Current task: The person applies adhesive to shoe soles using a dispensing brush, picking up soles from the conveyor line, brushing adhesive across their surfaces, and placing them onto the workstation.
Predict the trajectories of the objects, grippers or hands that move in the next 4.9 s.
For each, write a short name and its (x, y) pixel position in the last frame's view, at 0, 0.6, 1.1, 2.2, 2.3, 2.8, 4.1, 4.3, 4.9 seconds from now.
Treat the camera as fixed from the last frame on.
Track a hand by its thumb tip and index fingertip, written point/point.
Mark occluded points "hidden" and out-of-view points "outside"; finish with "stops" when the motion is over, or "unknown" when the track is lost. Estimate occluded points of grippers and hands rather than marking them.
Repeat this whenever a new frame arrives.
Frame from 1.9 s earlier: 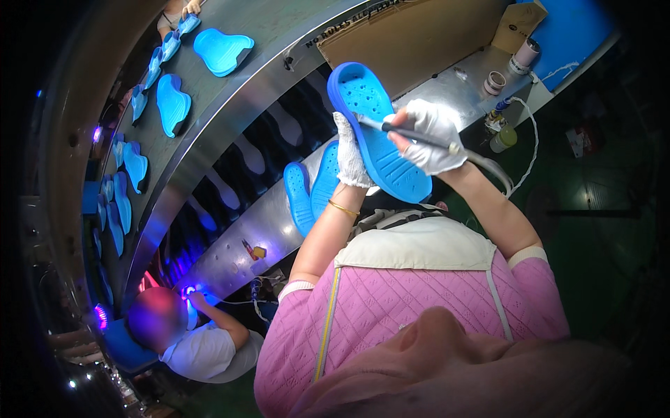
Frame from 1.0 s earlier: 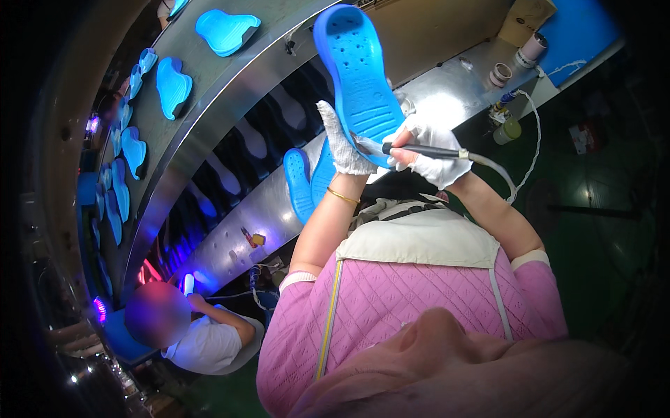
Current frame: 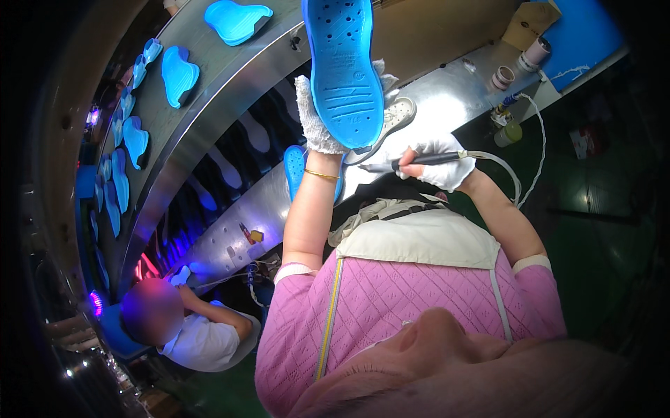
black adhesive dispensing brush: (415, 161) (415, 143) (427, 126) (404, 129) (409, 108) (412, 70) (412, 91) (407, 96) (372, 107)
blue shoe sole: (365, 72) (385, 74) (398, 91) (359, 84) (367, 88) (351, 87) outside stops
blue shoe sole: (237, 21) (237, 21) (237, 21) (237, 21) (237, 21) (237, 21) (201, 75) (274, 158) (364, 139)
right hand: (404, 170)/(405, 162) (404, 159)/(403, 154) (416, 141)/(418, 139) (385, 149)/(386, 136) (395, 115)/(396, 106) (400, 84)/(403, 75) (396, 94)/(405, 84) (388, 100)/(397, 90) (363, 113)/(365, 100)

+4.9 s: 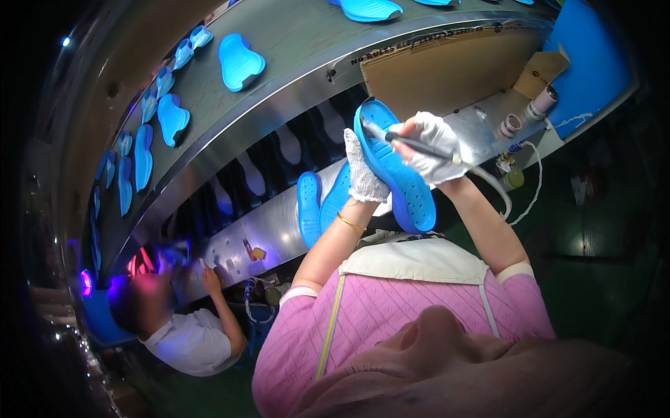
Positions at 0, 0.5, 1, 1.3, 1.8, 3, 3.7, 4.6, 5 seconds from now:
black adhesive dispensing brush: (408, 141) (397, 169) (408, 181) (396, 189) (411, 184) (414, 180) (410, 176) (401, 199) (423, 176)
blue shoe sole: (395, 167) (376, 173) (372, 168) (342, 148) (319, 137) (376, 149) (344, 182) (366, 167) (366, 163)
left hand: (342, 131)/(387, 122) (324, 133)/(374, 122) (339, 162)/(375, 154) (299, 160)/(367, 127) (278, 175)/(343, 114) (378, 123)/(380, 132) (316, 155)/(355, 156) (324, 153)/(367, 135) (317, 171)/(374, 144)
right hand: (400, 145)/(404, 135) (388, 174)/(393, 168) (403, 185)/(404, 178) (391, 195)/(390, 186) (402, 194)/(403, 185) (407, 193)/(404, 187) (404, 179)/(409, 169) (394, 204)/(396, 196) (416, 179)/(417, 172)

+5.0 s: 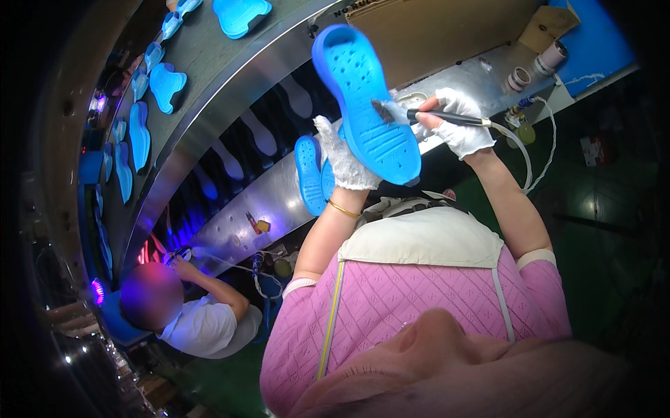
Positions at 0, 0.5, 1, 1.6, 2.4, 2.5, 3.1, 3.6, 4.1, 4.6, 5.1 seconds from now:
black adhesive dispensing brush: (429, 116) (407, 149) (413, 140) (401, 143) (428, 121) (435, 102) (428, 102) (433, 103) (435, 103) (464, 91) (426, 90)
blue shoe sole: (365, 107) (349, 75) (342, 76) (384, 75) (409, 97) (409, 98) (368, 93) (352, 92) (336, 41) outside outside
blue shoe sole: (241, 15) (241, 15) (241, 15) (241, 15) (241, 15) (241, 15) (241, 15) (241, 15) (241, 15) (241, 15) (177, 84)
left hand: (312, 118)/(372, 87) (301, 106)/(357, 66) (282, 99)/(350, 57) (334, 61)/(370, 69) (373, 70)/(403, 85) (363, 72)/(409, 85) (328, 91)/(376, 87) (312, 102)/(364, 92) (285, 38)/(359, 24) outside (106, 140)/(117, 118)
right hand: (421, 120)/(421, 112) (400, 153)/(402, 144) (404, 159)/(404, 149) (397, 155)/(398, 150) (428, 136)/(425, 124) (433, 108)/(431, 98) (428, 118)/(428, 112) (432, 103)/(431, 101) (416, 109)/(421, 101) (451, 91)/(461, 82) (414, 89)/(422, 78)

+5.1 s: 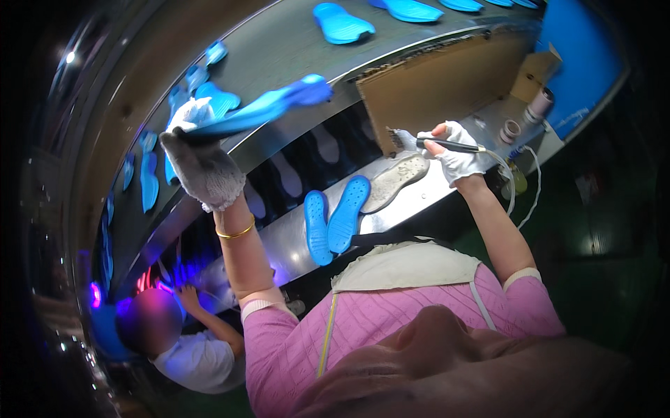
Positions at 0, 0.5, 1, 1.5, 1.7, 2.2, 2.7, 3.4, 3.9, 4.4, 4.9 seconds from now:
black adhesive dispensing brush: (435, 143) (383, 160) (362, 179) (384, 201) (383, 211) (372, 211) (382, 207) (385, 212) (384, 192) (401, 177) (432, 177)
blue shoe sole: (256, 111) (360, 205) (355, 199) (352, 208) (352, 201) (304, 179) (288, 173) (351, 169) (343, 176) (325, 177) (354, 190)
left hand: (175, 137)/(192, 122) (299, 177)/(344, 158) (300, 177)/(339, 158) (306, 194)/(351, 177) (319, 200)/(351, 185) (268, 204)/(318, 151) (255, 213)/(304, 146) (341, 145)/(353, 146) (333, 146)/(347, 151) (321, 175)/(347, 161) (314, 190)/(364, 170)
right hand: (426, 142)/(432, 134) (374, 164)/(379, 153) (357, 188)/(359, 175) (373, 208)/(377, 200) (376, 212)/(378, 204) (366, 222)/(367, 212) (378, 214)/(378, 209) (380, 225)/(377, 219) (385, 204)/(385, 201) (396, 181)/(403, 169) (426, 178)/(432, 169)

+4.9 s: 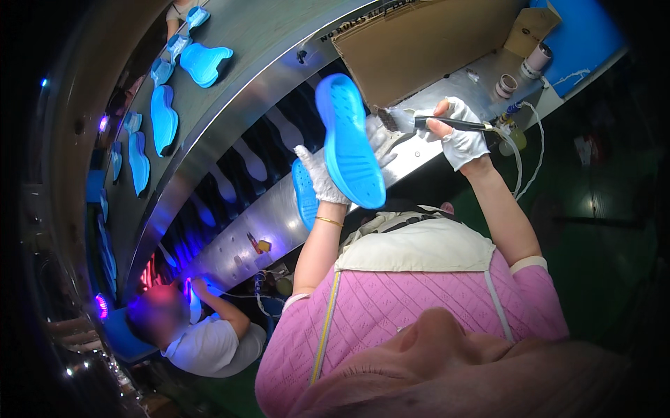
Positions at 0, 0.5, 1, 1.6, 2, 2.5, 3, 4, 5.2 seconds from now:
black adhesive dispensing brush: (433, 122) (432, 97) (404, 149) (408, 164) (404, 162) (397, 165) (398, 167) (405, 151) (383, 158)
blue shoe sole: (350, 141) (396, 136) (374, 128) (358, 127) (360, 110) (332, 104) (326, 107) (378, 132) (333, 120)
left hand: (308, 145)/(359, 120) (362, 122)/(399, 115) (332, 114)/(372, 99) (306, 115)/(356, 92) (312, 123)/(365, 92) (285, 126)/(342, 85) (280, 114)/(346, 84) (358, 103)/(376, 117) (296, 124)/(345, 113)
right hand: (428, 124)/(433, 114) (416, 102)/(424, 94) (393, 151)/(399, 139) (400, 167)/(399, 159) (398, 165)/(399, 157) (385, 176)/(381, 169) (390, 179)/(394, 170) (407, 167)/(407, 161) (382, 160)/(382, 155)

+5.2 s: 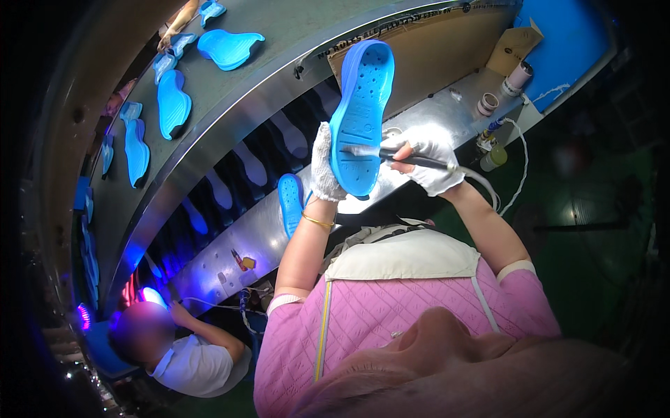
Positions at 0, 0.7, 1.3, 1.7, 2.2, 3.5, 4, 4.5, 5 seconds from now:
black adhesive dispensing brush: (400, 156) (408, 93) (432, 114) (413, 118) (399, 126) (354, 207) (373, 182) (356, 196) (359, 178)
blue shoe sole: (360, 119) (351, 118) (279, 20) stops
blue shoe sole: (229, 48) (229, 48) (229, 48) (227, 48) (298, 199) (326, 201) (326, 177) (272, 164) (260, 158)
left hand: (319, 123)/(361, 118) (313, 131)/(354, 123) (313, 36)/(303, 34) (260, 62)/(253, 57) (207, 137)/(249, 126) (272, 181)/(312, 160) (295, 186)/(330, 165) (240, 205)/(289, 135) (230, 204)/(276, 125)
right hand: (398, 158)/(400, 152) (405, 107)/(407, 103) (428, 120)/(438, 111) (408, 122)/(415, 112) (393, 129)/(396, 114) (349, 209)/(349, 200) (372, 188)/(372, 181) (355, 198)/(354, 190) (358, 190)/(358, 182)

